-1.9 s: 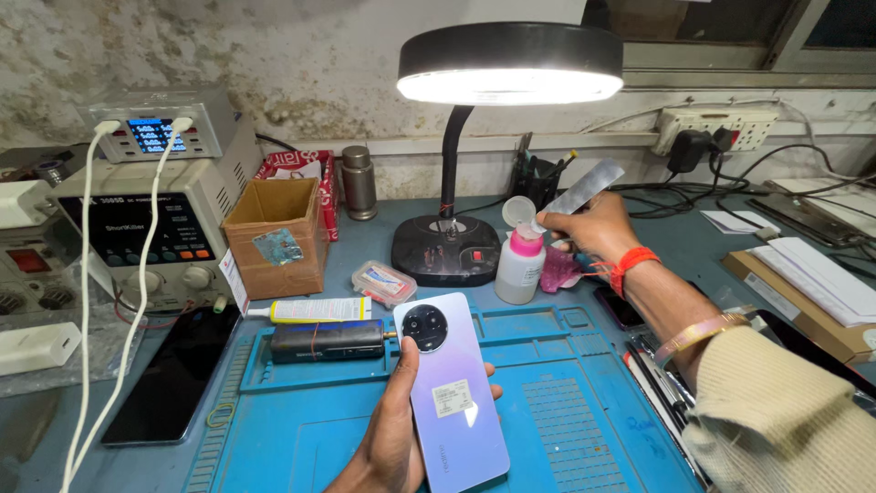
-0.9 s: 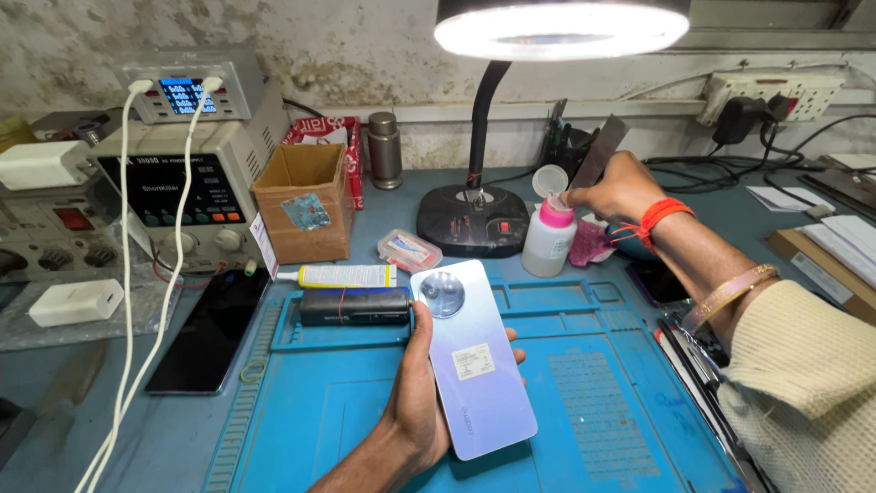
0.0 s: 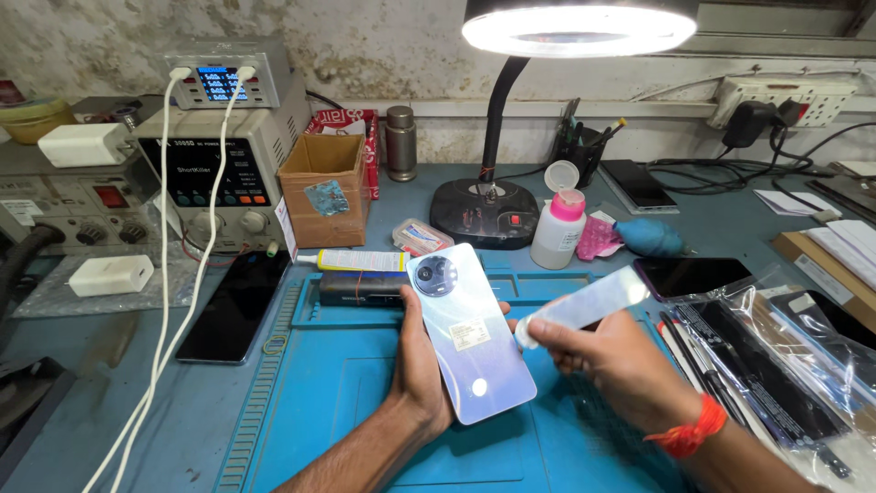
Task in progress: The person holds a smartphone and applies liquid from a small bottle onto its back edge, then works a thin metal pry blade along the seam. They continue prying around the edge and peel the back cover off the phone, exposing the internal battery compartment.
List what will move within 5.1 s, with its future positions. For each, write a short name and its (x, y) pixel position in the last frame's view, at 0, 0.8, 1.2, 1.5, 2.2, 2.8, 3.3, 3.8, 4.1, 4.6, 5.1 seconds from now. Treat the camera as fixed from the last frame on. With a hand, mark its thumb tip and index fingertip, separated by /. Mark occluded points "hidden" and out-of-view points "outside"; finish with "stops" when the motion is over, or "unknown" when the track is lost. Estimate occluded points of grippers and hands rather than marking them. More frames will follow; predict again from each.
thin metal pry blade: (583, 307) (579, 329) (581, 330) (579, 331) (578, 337) (575, 339) (578, 333) (587, 327) (594, 326) (578, 339) (576, 334)
left hand: (400, 285)/(497, 297) (387, 288)/(473, 284) (383, 284)/(469, 282) (382, 283)/(469, 285) (399, 290)/(474, 298) (404, 294)/(484, 303) (415, 294)/(490, 301) (419, 291)/(487, 293) (418, 290)/(484, 291) (423, 289)/(489, 299) (404, 284)/(486, 290)
right hand: (535, 324)/(531, 339) (532, 346)/(533, 355) (529, 348)/(535, 357) (527, 350)/(537, 362) (528, 353)/(537, 365) (526, 356)/(538, 362) (532, 353)/(537, 366) (537, 346)/(543, 361) (542, 346)/(545, 355) (541, 374)/(543, 372) (550, 340)/(540, 333)

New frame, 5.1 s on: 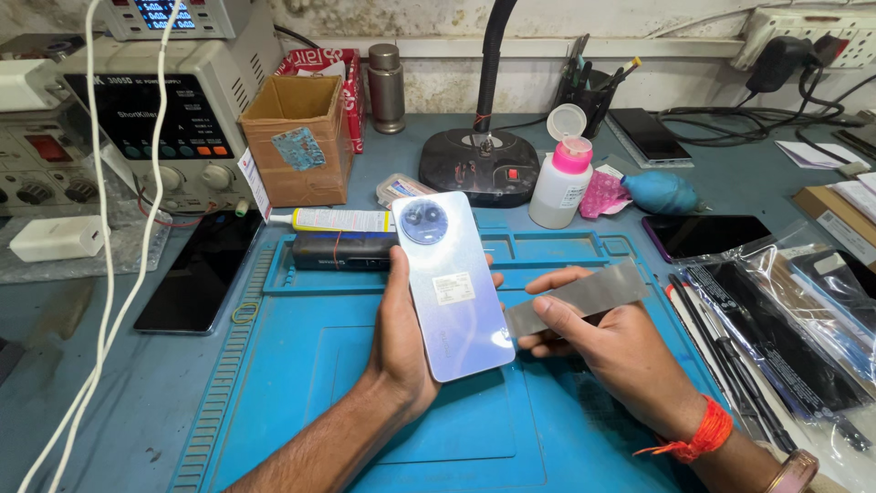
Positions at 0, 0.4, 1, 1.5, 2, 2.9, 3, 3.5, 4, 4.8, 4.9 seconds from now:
lavender smartphone: (453, 288) (448, 285) (448, 285) (445, 287) (445, 292) (430, 286) (429, 286) (422, 287) (423, 284) (432, 272) (441, 273)
thin metal pry blade: (576, 299) (586, 304) (587, 307) (583, 313) (571, 332) (584, 311) (583, 311) (578, 314) (582, 310) (596, 288) (597, 290)
left hand: (391, 246)/(480, 251) (385, 248)/(473, 248) (387, 252)/(469, 247) (385, 249)/(472, 248) (391, 264)/(442, 247) (360, 256)/(450, 239) (360, 258)/(445, 239) (352, 262)/(440, 240) (354, 264)/(438, 239) (363, 256)/(454, 230) (370, 252)/(460, 228)
right hand: (548, 304)/(537, 297) (530, 319)/(527, 308) (527, 323)/(524, 314) (522, 331)/(517, 322) (513, 335)/(502, 328) (524, 319)/(511, 315) (523, 318)/(509, 315) (519, 318)/(507, 316) (525, 312)/(509, 309) (537, 300)/(522, 299) (538, 305)/(526, 304)

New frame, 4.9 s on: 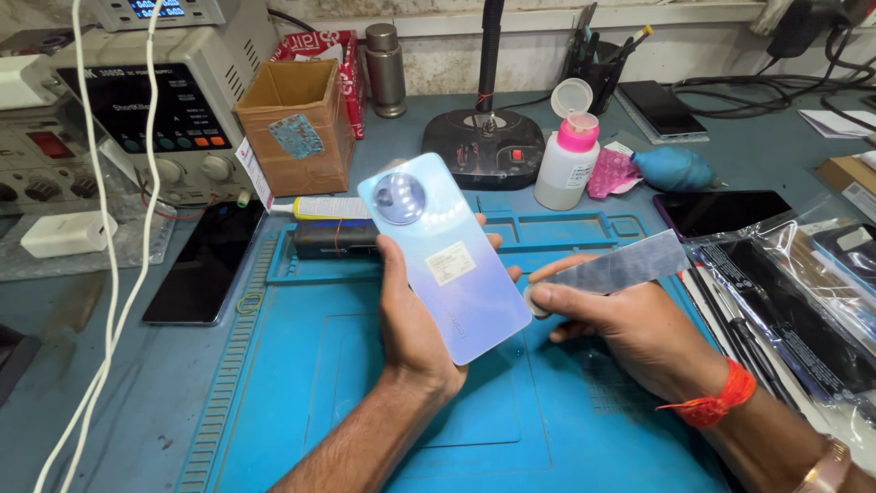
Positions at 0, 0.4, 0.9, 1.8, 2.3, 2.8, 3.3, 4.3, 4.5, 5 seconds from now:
lavender smartphone: (446, 259) (449, 260) (437, 269) (422, 265) (416, 258) (417, 257) (407, 262) (407, 241) (464, 219) (521, 247)
thin metal pry blade: (606, 273) (600, 281) (596, 285) (590, 296) (580, 301) (581, 290) (564, 309) (588, 281) (647, 182) (585, 99)
left hand: (373, 239)/(465, 213) (378, 235)/(473, 217) (366, 254)/(446, 219) (354, 270)/(407, 217) (345, 263)/(406, 211) (335, 258)/(416, 202) (339, 266)/(411, 213) (384, 256)/(399, 208) (346, 240)/(334, 208) (562, 271)/(530, 158)
right hand: (545, 289)/(533, 288) (541, 301)/(531, 305) (536, 295)/(522, 297) (530, 293)/(508, 295) (516, 291)/(487, 277) (525, 291)/(513, 316) (508, 306)/(491, 334) (520, 278)/(522, 293) (575, 208)/(574, 204) (542, 199)/(541, 179)

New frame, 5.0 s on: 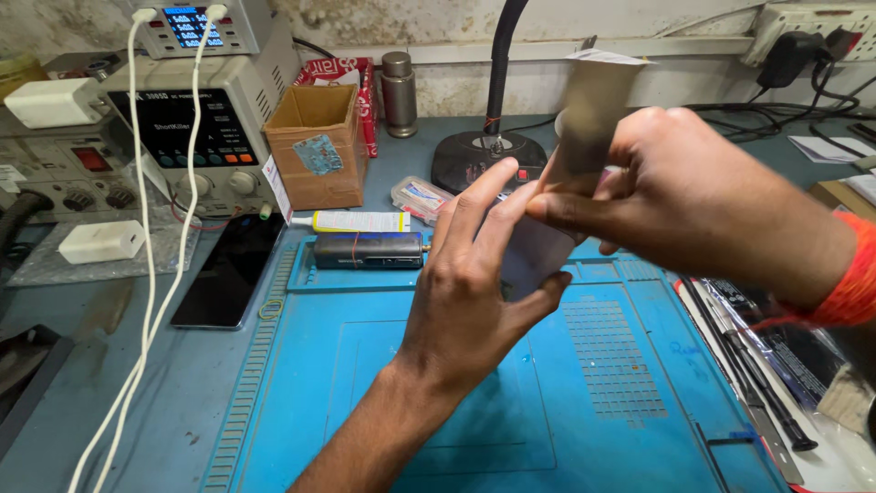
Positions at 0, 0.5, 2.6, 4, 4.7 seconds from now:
lavender smartphone: (527, 260) (513, 261) (502, 283) (509, 262) (515, 283)
thin metal pry blade: (586, 126) (628, 142) (610, 158) (621, 167) (657, 182)
left hand: (565, 284)/(536, 178) (543, 274)/(523, 196) outside (549, 255)/(530, 188) (563, 270)/(542, 190)

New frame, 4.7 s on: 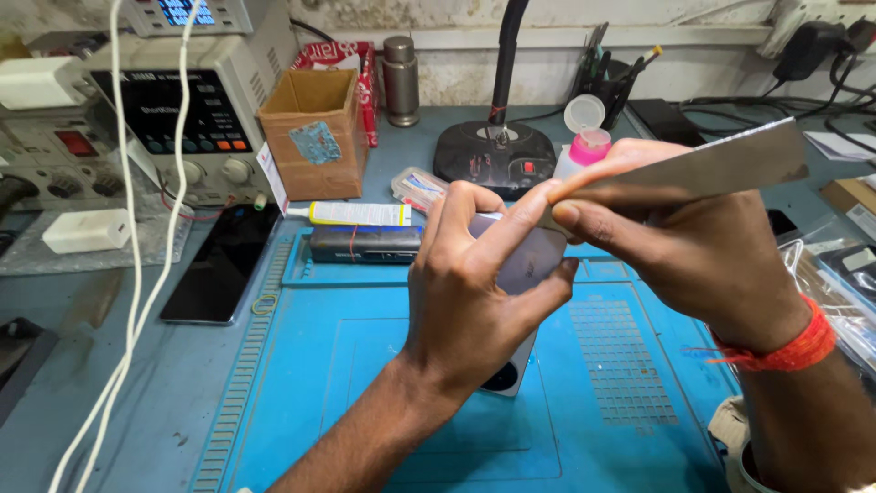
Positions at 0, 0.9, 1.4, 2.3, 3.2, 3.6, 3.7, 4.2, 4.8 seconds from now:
lavender smartphone: (520, 281) (501, 306) (495, 309) (455, 302) (488, 322) (491, 326) (493, 328) (498, 326) (501, 325)
thin metal pry blade: (677, 177) (671, 232) (657, 262) (659, 238) (649, 258) (649, 258) (649, 258) (649, 258) hidden
left hand: (570, 268)/(551, 183) (535, 278)/(534, 226) (524, 281)/(505, 231) (446, 251)/(438, 240) (519, 291)/(517, 263) (517, 269)/(505, 258) (520, 268)/(502, 255) (526, 266)/(508, 248) (531, 267)/(514, 248)
right hand: (568, 213)/(559, 194) (566, 246)/(562, 229) (560, 269)/(556, 260) (605, 261)/(610, 252) (496, 334)/(510, 297) (516, 314)/(514, 302) (519, 312)/(515, 303) (532, 301)/(524, 301) (541, 296)/(539, 304)

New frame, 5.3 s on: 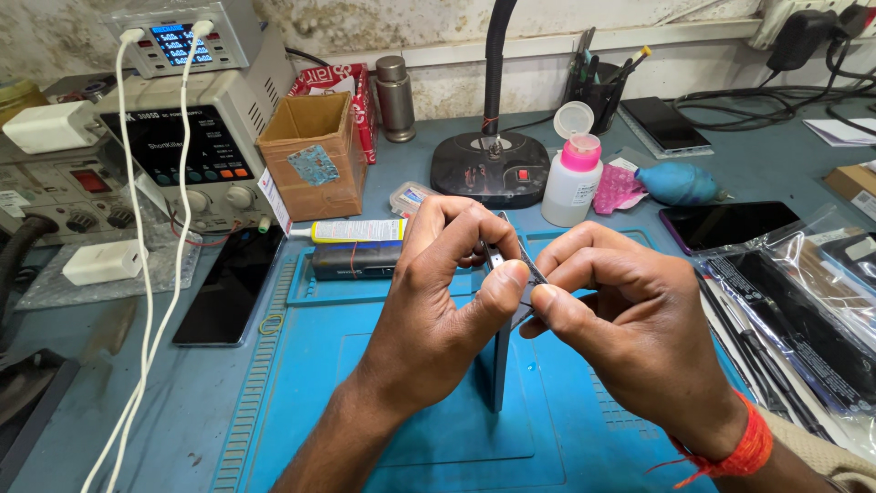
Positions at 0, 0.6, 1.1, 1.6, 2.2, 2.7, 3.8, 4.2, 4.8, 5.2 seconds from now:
lavender smartphone: (500, 333) (497, 330) (497, 327) (501, 326) (502, 308) (501, 308) (497, 312) stops
left hand: (526, 275)/(510, 261) (520, 276)/(508, 264) (515, 273)/(507, 264) (527, 280)/(508, 255) (522, 310)/(518, 243) (514, 316)/(517, 245) (509, 321)/(516, 248) stops
right hand: (541, 300)/(539, 308) (543, 297)/(543, 308) (549, 293)/(546, 305) (559, 291)/(558, 301) (560, 270)/(555, 279) (557, 271)/(548, 283) (562, 268)/(556, 283) (565, 267)/(561, 281) (569, 267)/(566, 283) (572, 266)/(571, 280)

